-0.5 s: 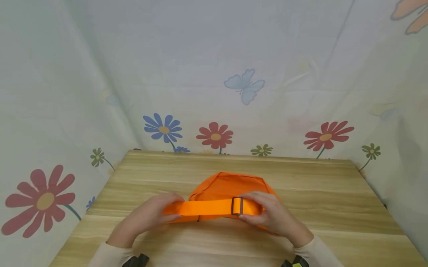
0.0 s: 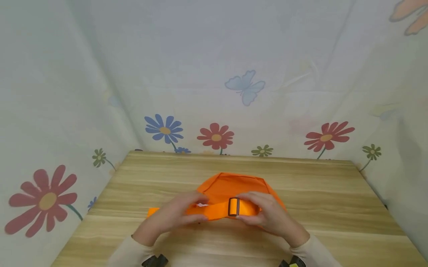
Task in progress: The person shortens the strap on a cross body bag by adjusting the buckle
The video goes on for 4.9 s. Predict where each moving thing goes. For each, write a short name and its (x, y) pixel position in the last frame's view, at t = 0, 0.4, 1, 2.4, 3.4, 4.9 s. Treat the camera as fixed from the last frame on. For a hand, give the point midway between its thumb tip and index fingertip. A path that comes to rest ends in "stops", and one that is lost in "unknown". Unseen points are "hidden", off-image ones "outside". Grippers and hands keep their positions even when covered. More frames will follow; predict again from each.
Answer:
left hand: (206, 208) (228, 208) (221, 206) (223, 200) stops
right hand: (231, 205) (228, 206) (240, 207) (232, 206) stops

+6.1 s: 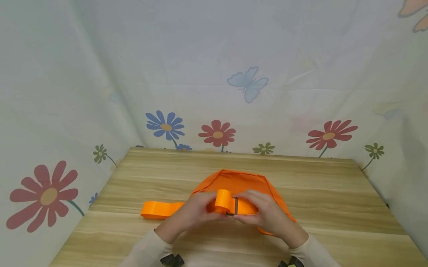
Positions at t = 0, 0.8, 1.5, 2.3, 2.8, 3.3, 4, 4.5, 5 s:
left hand: (225, 208) (206, 206) (180, 207) (227, 203) (222, 198) (225, 198) (222, 195) (221, 193) (226, 199)
right hand: (228, 206) (231, 205) (231, 205) (231, 203) (237, 203) (233, 204) (236, 202) (237, 202) (232, 204)

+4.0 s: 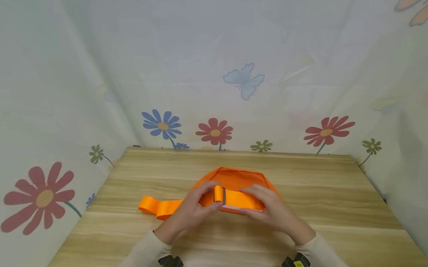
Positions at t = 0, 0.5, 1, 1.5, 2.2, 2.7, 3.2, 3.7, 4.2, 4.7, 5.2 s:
left hand: (219, 194) (218, 192) (223, 197) (226, 199) (218, 197) (220, 201) (222, 202) (225, 205) (218, 202) (205, 200) (189, 201)

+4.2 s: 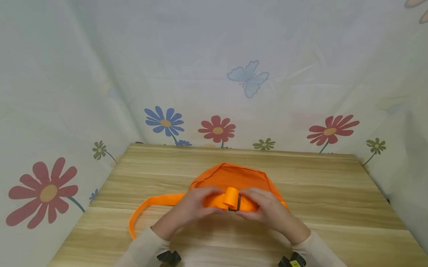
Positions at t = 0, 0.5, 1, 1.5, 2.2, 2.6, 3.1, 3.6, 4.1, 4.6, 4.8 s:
left hand: (220, 200) (207, 198) (192, 198) (184, 201) (223, 202) (228, 200) (231, 198) (230, 195) stops
right hand: (232, 202) (235, 201) (235, 200) (235, 202) (234, 202) (238, 201) (243, 201) (238, 201) (235, 201) (239, 198) (243, 198)

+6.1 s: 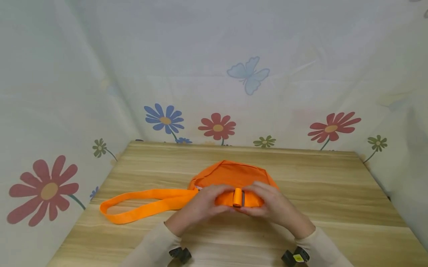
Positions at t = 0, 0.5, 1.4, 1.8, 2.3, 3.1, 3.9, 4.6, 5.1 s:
orange cross body bag: (233, 180) (233, 181) (233, 183) (235, 182) (237, 184) (240, 186) (238, 182) stops
left hand: (231, 198) (229, 198) (224, 199) (232, 197) (222, 198) (215, 193) (204, 190) (195, 191) (188, 190)
right hand: (235, 200) (237, 200) (241, 198) (240, 196) (242, 197) (255, 192) (280, 189) (293, 188) (299, 188)

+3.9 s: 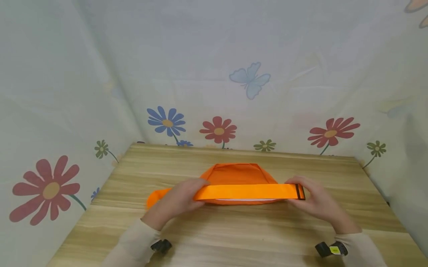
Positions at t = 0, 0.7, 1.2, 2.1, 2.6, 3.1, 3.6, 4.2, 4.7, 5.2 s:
orange cross body bag: (238, 185) (237, 183) (239, 182) (241, 183) (246, 186) stops
left hand: (204, 192) (196, 193) (189, 192) (180, 195) (178, 196) (177, 193) (180, 189) (176, 191) (176, 191) (179, 181)
right hand: (280, 192) (293, 191) (299, 191) (310, 188) (313, 190) (313, 193) (305, 189) stops

